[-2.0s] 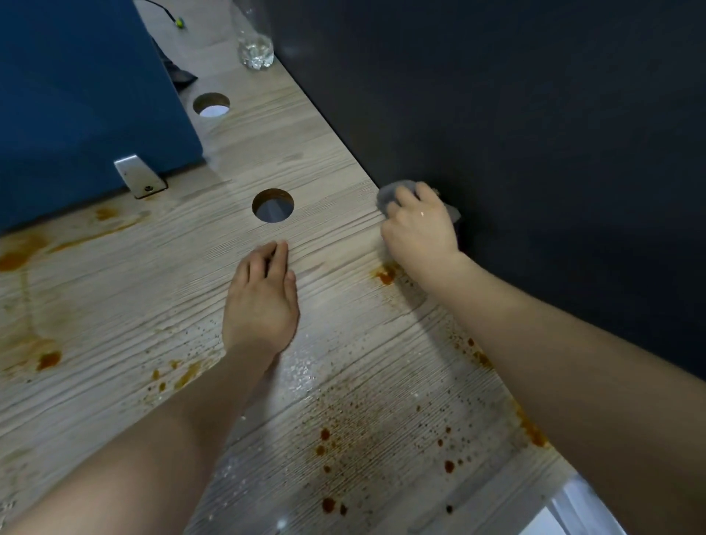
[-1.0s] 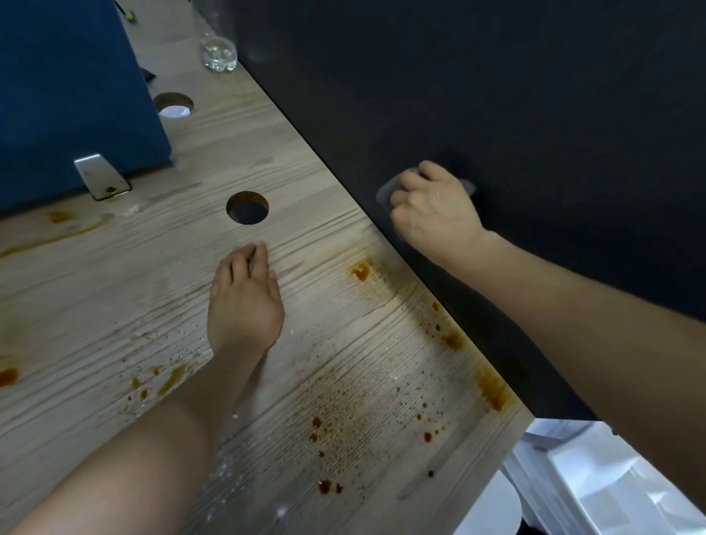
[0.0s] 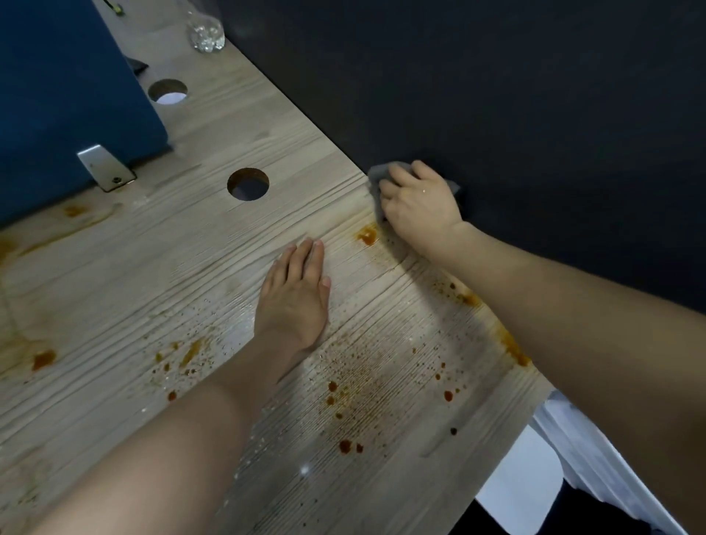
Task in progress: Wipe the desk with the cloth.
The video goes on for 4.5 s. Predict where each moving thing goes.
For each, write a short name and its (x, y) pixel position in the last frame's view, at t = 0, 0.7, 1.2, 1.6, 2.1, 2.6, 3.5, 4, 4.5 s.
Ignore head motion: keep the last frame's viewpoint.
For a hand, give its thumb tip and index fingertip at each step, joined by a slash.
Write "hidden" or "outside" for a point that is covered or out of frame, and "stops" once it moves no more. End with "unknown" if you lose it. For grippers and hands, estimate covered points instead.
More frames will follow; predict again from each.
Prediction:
gray and purple cleaning cloth: (406, 188) (524, 303) (541, 319) (543, 328) (483, 314) (351, 289) (334, 226) (344, 212) (336, 205)
left hand: (322, 270)/(313, 236) (347, 293)/(341, 255) (347, 311)/(346, 267) (345, 312)/(346, 267) (317, 297)/(315, 264) (278, 288)/(266, 249) stops
right hand: (388, 196)/(388, 192) (525, 343)/(528, 339) (538, 353)/(550, 371) (548, 360)/(548, 360) (496, 317)/(474, 292) (334, 298)/(332, 256) (324, 232)/(314, 196) (331, 219)/(326, 180) (331, 218)/(318, 174)

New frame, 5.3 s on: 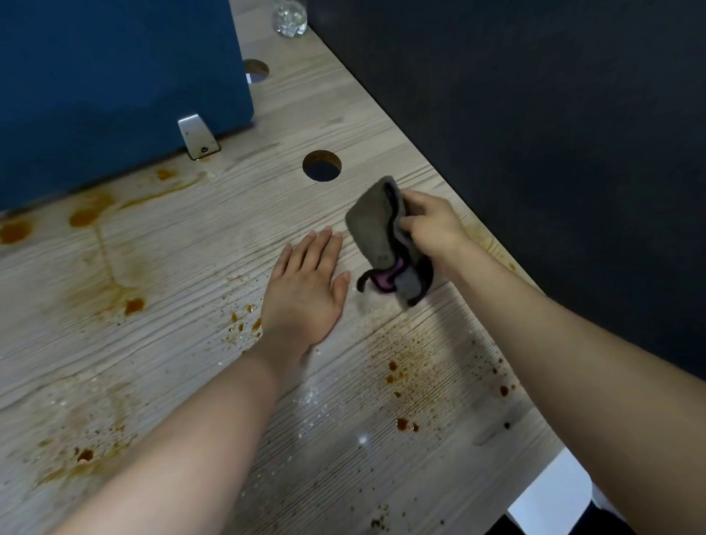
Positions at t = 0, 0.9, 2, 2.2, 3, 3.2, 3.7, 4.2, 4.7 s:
gray and purple cleaning cloth: (386, 238) (418, 199) (454, 223) (488, 261) (458, 227) (422, 188) (438, 204) (441, 204) (518, 294)
left hand: (343, 267)/(334, 227) (343, 267)/(334, 227) (344, 268)/(336, 229) (342, 266)/(334, 228) (345, 266)/(335, 227) (344, 265)/(336, 226) (343, 267)/(335, 226) (345, 267)/(337, 228) (361, 287)/(358, 255)
right hand: (402, 224)/(386, 200) (404, 199)/(412, 168) (440, 227)/(450, 196) (474, 265)/(484, 230) (448, 233)/(457, 197) (413, 190)/(420, 160) (425, 208)/(436, 175) (429, 208)/(439, 177) (504, 302)/(514, 262)

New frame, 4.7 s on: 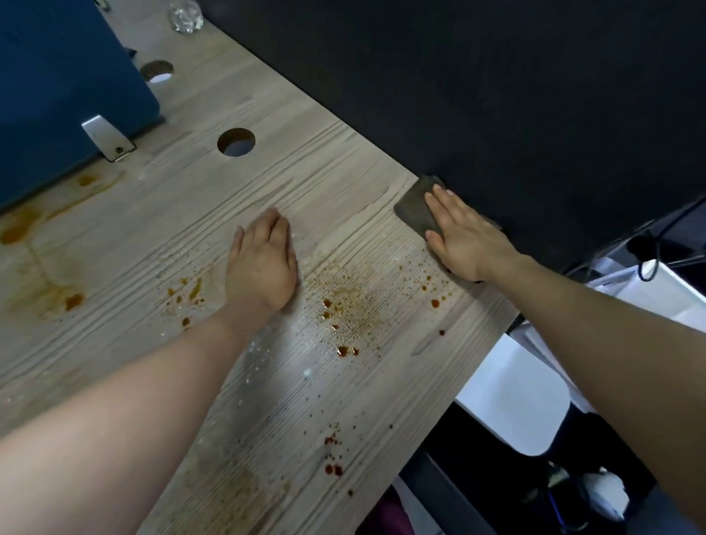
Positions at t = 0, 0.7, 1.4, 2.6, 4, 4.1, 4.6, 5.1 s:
gray and purple cleaning cloth: (439, 217) (411, 197) (501, 266) (497, 272) (458, 277) (467, 256) (470, 256) (386, 321)
left hand: (287, 241)/(281, 214) (296, 256)/(285, 228) (444, 353)/(418, 318) (438, 357)/(415, 321) (435, 357)/(415, 321) (434, 358)/(415, 322) (377, 361)/(352, 333) (335, 377)/(309, 349)
right hand: (426, 227)/(430, 190) (401, 206)/(404, 171) (497, 282)/(498, 242) (495, 292)/(491, 246) (453, 294)/(444, 247) (461, 271)/(459, 226) (458, 270)/(461, 227) (371, 350)/(364, 300)

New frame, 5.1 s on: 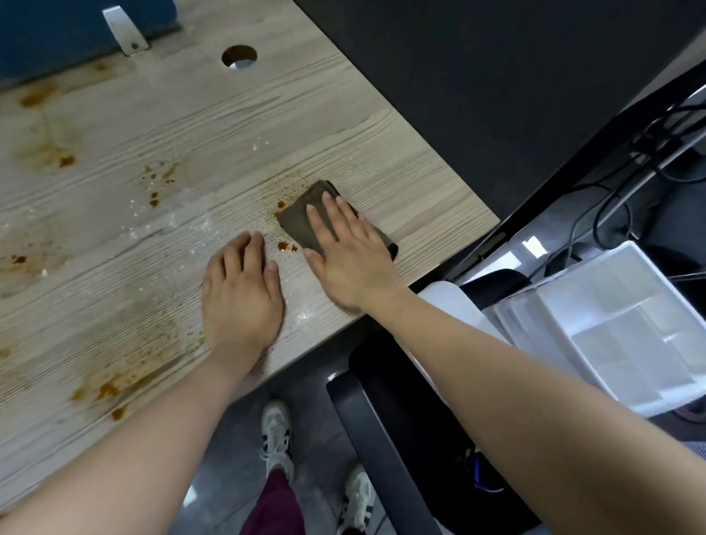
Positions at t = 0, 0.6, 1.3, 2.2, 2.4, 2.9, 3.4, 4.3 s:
gray and purple cleaning cloth: (328, 225) (299, 214) (331, 194) (361, 160) (366, 147) (358, 142) (306, 145) (237, 163)
left hand: (268, 261)/(254, 237) (268, 262)/(252, 237) (267, 262)/(252, 236) (226, 227)/(212, 207) stops
right hand: (306, 246)/(311, 202) (281, 234)/(281, 190) (318, 212)/(318, 170) (340, 168)/(352, 134) (340, 151)/(358, 118) (341, 149)/(349, 115) (291, 151)/(294, 117) (220, 178)/(214, 140)

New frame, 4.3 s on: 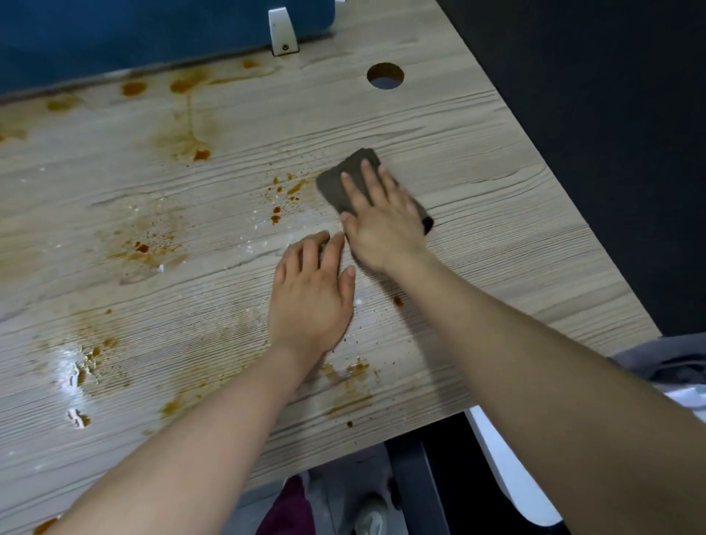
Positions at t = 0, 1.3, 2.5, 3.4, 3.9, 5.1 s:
gray and purple cleaning cloth: (366, 194) (414, 299) (370, 360) (314, 368) (295, 352) (351, 287)
left hand: (345, 264)/(332, 235) (334, 318)/(326, 286) (416, 361)/(383, 309) (358, 358)/(325, 310) (328, 344)/(308, 292) (378, 276)/(366, 226)
right hand: (346, 208)/(348, 166) (396, 312)/(397, 266) (469, 334)/(473, 303) (463, 331)/(467, 305) (463, 332)/(470, 304) (433, 283)/(429, 263)

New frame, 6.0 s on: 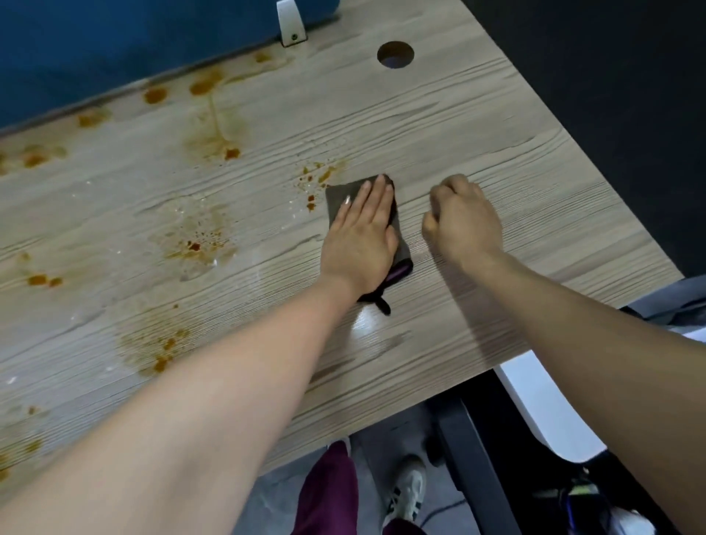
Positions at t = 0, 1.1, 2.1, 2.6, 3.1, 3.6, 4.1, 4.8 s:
gray and purple cleaning cloth: (366, 232) (367, 197) (293, 194) (340, 158) (378, 139) (279, 179) (270, 185) (246, 123)
left hand: (388, 222)/(383, 179) (390, 187)/(383, 146) (313, 182)/(303, 143) (360, 147)/(357, 109) (401, 125)/(398, 88) (298, 165)/(286, 126) (243, 182)/(244, 157) (217, 88)/(232, 95)
right hand: (431, 213)/(438, 197) (427, 207)/(434, 195) (428, 184)/(428, 174) (416, 177)/(426, 167) (416, 174)/(424, 158) (367, 176)/(373, 167) (280, 180)/(298, 181) (253, 72)/(245, 74)

